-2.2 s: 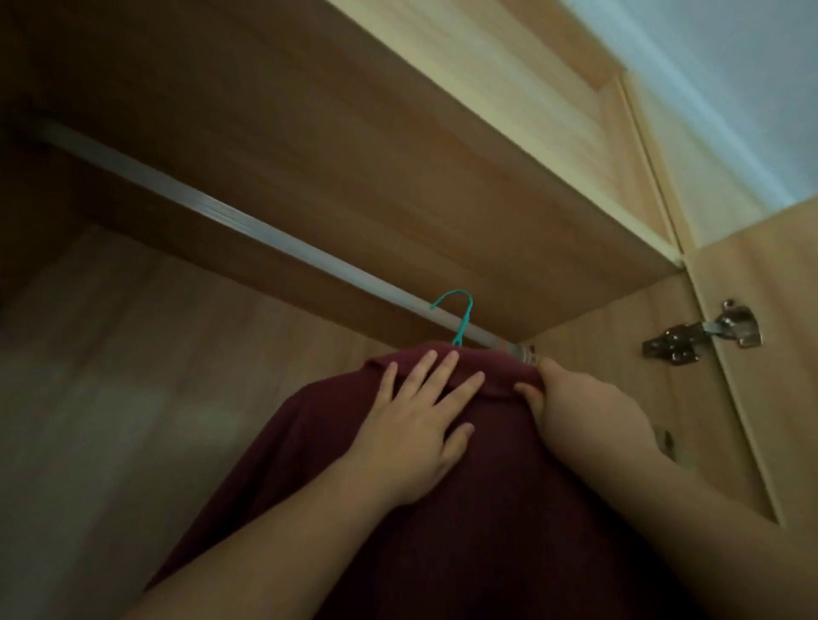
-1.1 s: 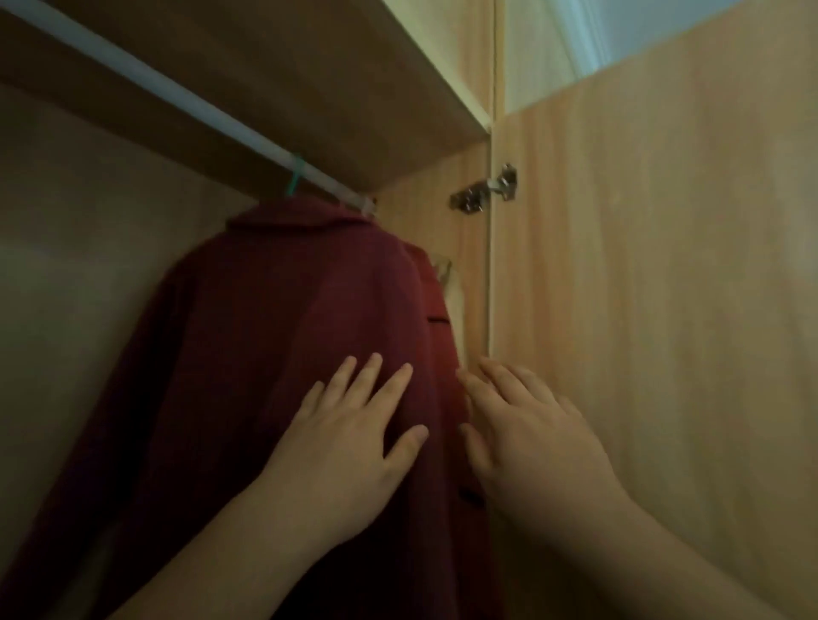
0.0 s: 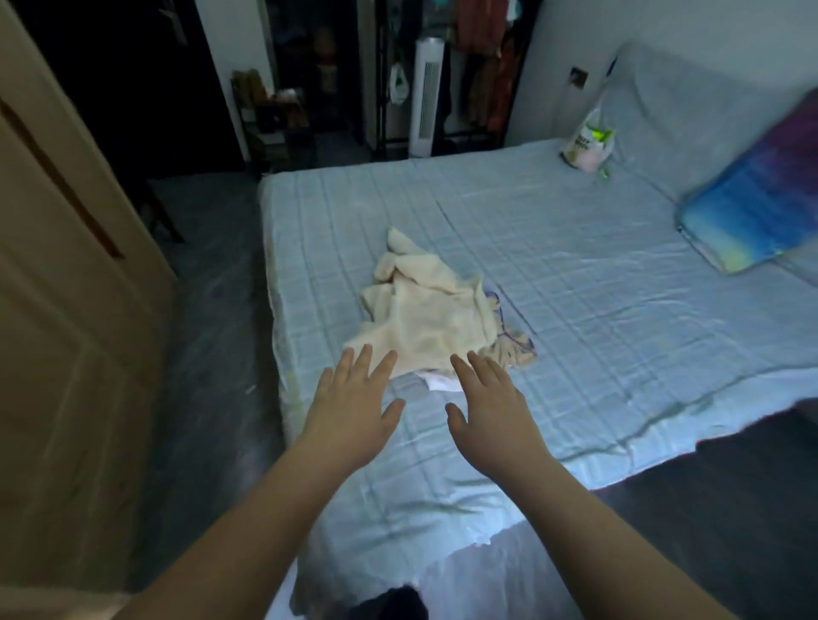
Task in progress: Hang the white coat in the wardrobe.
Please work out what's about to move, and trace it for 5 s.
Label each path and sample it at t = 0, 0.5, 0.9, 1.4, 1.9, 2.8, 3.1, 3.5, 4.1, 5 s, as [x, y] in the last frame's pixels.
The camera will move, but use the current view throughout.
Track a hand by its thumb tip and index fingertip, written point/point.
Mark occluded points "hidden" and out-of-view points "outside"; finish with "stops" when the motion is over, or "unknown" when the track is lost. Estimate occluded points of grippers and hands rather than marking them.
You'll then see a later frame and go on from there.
white coat: [424, 313] [424, 313] [424, 313] [433, 313] [436, 308] [451, 293] [442, 331] [439, 383] [441, 379] [441, 324]
purple hanger: [498, 317] [498, 317] [498, 317] [505, 311] [514, 308] [509, 255] [515, 227] [503, 257] [487, 262] [449, 225]
left hand: [402, 394]/[390, 345] [476, 330]/[470, 303] [503, 340]/[493, 324] [488, 347]/[484, 338] [487, 339]/[480, 327] [481, 278]/[470, 269] [486, 250]/[478, 241] [483, 287]/[472, 271] [478, 290]/[468, 274] [454, 254]/[455, 235]
right hand: [450, 404]/[458, 355] [516, 341]/[519, 319] [529, 339]/[518, 328] [509, 329]/[502, 328] [513, 322]/[509, 321] [532, 272]/[520, 249] [547, 284]/[530, 276] [496, 314]/[485, 287] [479, 336]/[460, 316] [512, 200]/[505, 192]

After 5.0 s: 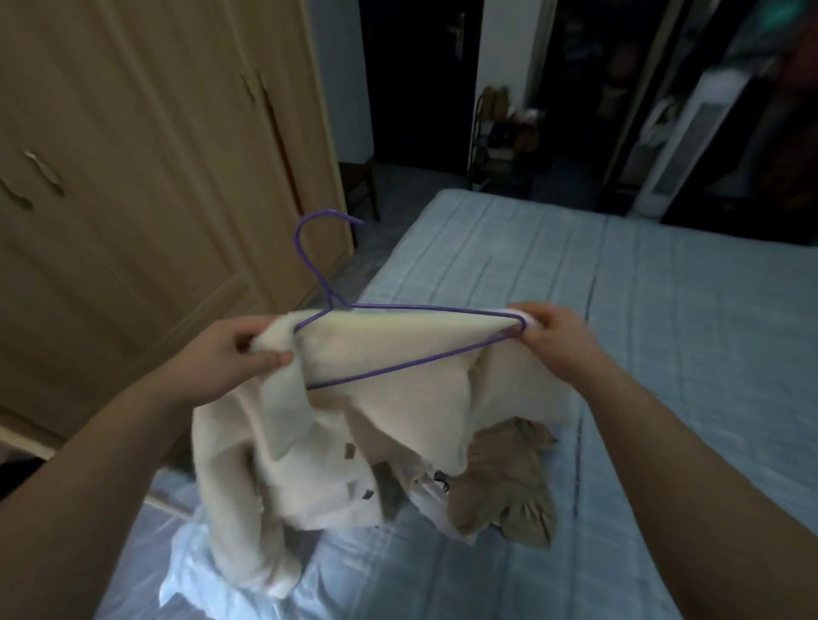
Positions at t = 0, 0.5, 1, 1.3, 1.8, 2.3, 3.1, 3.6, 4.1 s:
white coat: [351, 422] [396, 377] [404, 363] [459, 373] [414, 361] [192, 316] hidden hidden hidden
purple hanger: [345, 322] [338, 230] [407, 22] outside [486, 47] hidden hidden hidden hidden
left hand: [288, 360]/[300, 340] [276, 253]/[290, 221] [343, 138]/[372, 103] [415, 100]/[414, 105] [369, 90]/[381, 78] outside unknown
right hand: [507, 329]/[498, 315] [586, 168]/[577, 167] [583, 152]/[603, 150] [533, 262]/[576, 199] [588, 188]/[584, 133] [244, 11]/[257, 5] unknown

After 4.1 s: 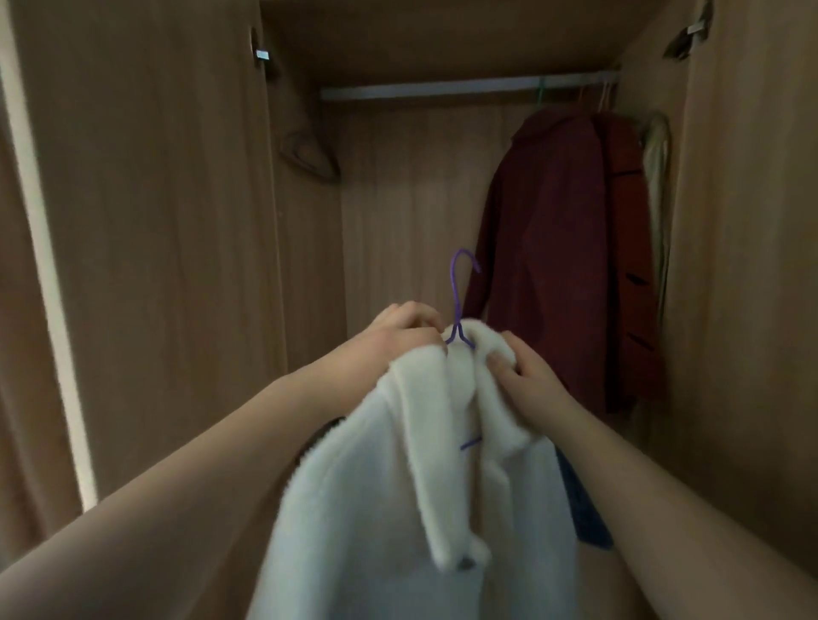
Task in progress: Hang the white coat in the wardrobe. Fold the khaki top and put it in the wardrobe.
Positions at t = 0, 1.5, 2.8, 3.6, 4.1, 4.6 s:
white coat: [428, 511] [530, 290] [528, 180] [486, 223] [576, 358] hidden
purple hanger: [458, 330] [503, 197] [500, 105] [478, 137] hidden hidden
left hand: [431, 358]/[444, 350] [501, 235]/[494, 218] [523, 137]/[521, 109] [532, 195]/[539, 161] outside unknown
right hand: [484, 356]/[476, 350] [565, 217]/[580, 206] [544, 105]/[553, 102] [547, 201]/[559, 170] outside unknown

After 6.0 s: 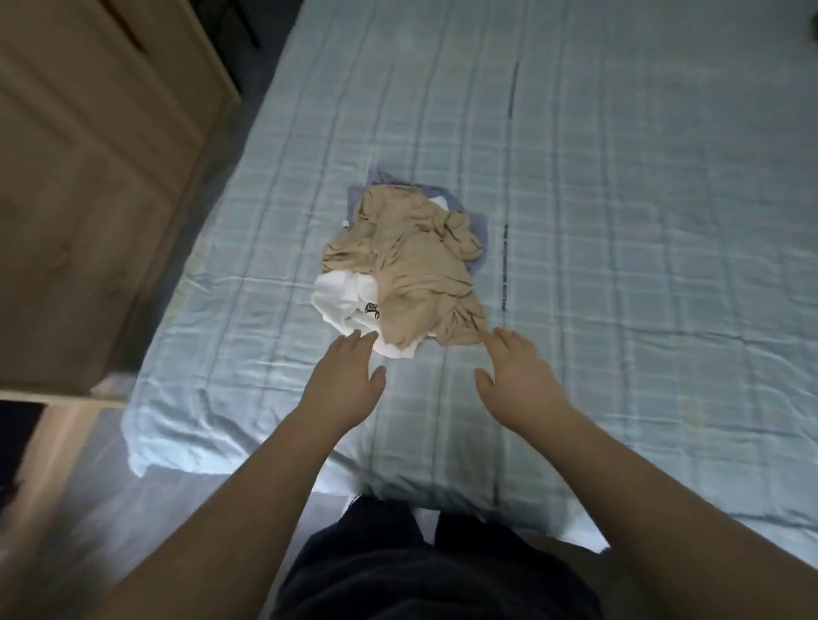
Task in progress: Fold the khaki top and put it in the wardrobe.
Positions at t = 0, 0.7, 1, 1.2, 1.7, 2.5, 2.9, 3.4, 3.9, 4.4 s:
khaki top: [412, 266] [411, 258] [407, 255] [404, 248] [416, 253] [495, 226] [608, 196] [652, 249] [673, 233] [686, 188]
left hand: [381, 366]/[370, 331] [391, 335]/[385, 338] [398, 313]/[403, 321] [397, 300]/[400, 312] [454, 274]/[450, 227] [402, 220]/[408, 218] [518, 145]/[528, 164] outside outside [660, 2]/outside
right hand: [479, 368]/[487, 330] [421, 336]/[417, 308] [426, 330]/[417, 313] [437, 313]/[429, 301] [487, 232]/[467, 229] outside/[771, 19] outside outside outside outside

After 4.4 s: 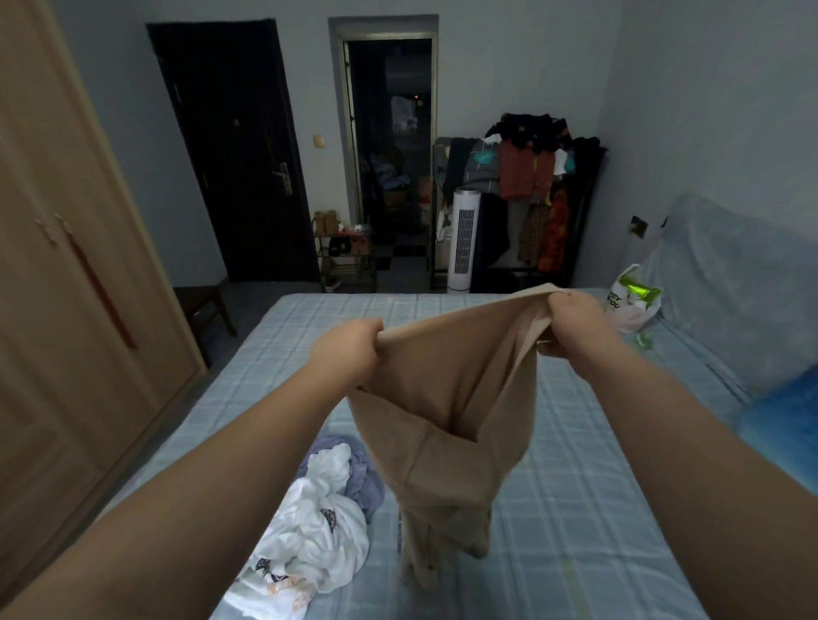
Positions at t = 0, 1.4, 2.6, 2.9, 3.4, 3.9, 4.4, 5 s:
khaki top: [447, 428] [491, 489] [435, 595] [456, 505] [474, 337] [489, 439] [473, 595] [472, 611]
left hand: [366, 350]/[374, 348] [317, 423]/[335, 407] [262, 421]/[298, 412] [324, 356]/[342, 338] [385, 264]/[380, 247] [374, 454]/[387, 425] outside outside
right hand: [552, 303]/[535, 308] [661, 383]/[651, 363] [732, 446]/[720, 428] [653, 388]/[637, 369] [587, 266]/[587, 252] [620, 475]/[602, 439] outside outside

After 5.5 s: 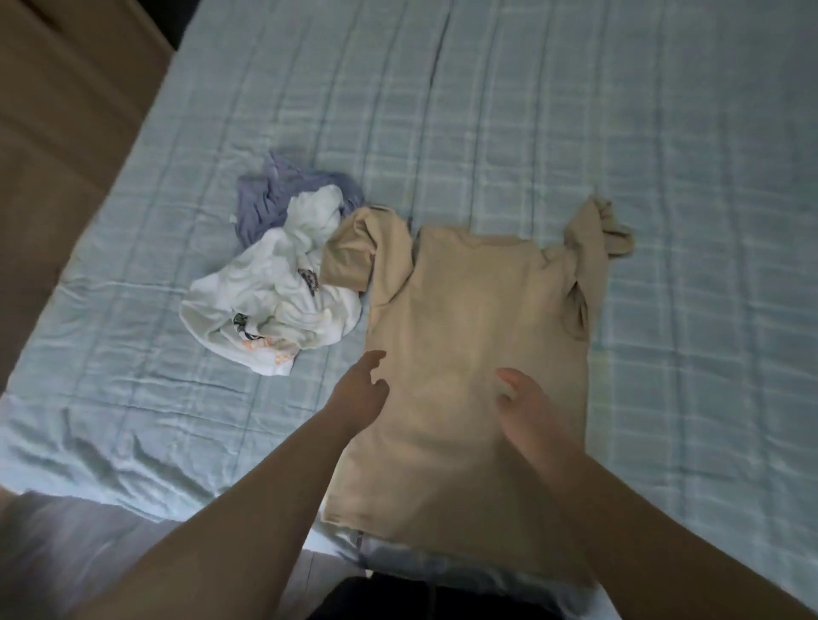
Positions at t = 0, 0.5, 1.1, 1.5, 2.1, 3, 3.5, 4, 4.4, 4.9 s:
khaki top: [473, 384] [464, 326] [408, 310] [373, 320] [373, 322] [454, 343] [468, 358] [473, 353] [477, 334] [498, 339]
left hand: [380, 384]/[383, 355] [329, 257]/[317, 247] [206, 234]/[213, 235] [156, 302]/[143, 305] [175, 319]/[174, 327] [381, 279]/[377, 275] [544, 301]/[543, 294] [580, 314]/[580, 312] [599, 303]/[610, 293] [671, 356]/[671, 338]
right hand: [504, 401]/[499, 373] [400, 290]/[400, 266] [334, 285]/[339, 257] [254, 294]/[268, 272] [254, 298]/[259, 272] [414, 323]/[423, 287] [548, 333]/[561, 305] [600, 298]/[617, 282] [660, 298]/[651, 301] [695, 387]/[691, 391]

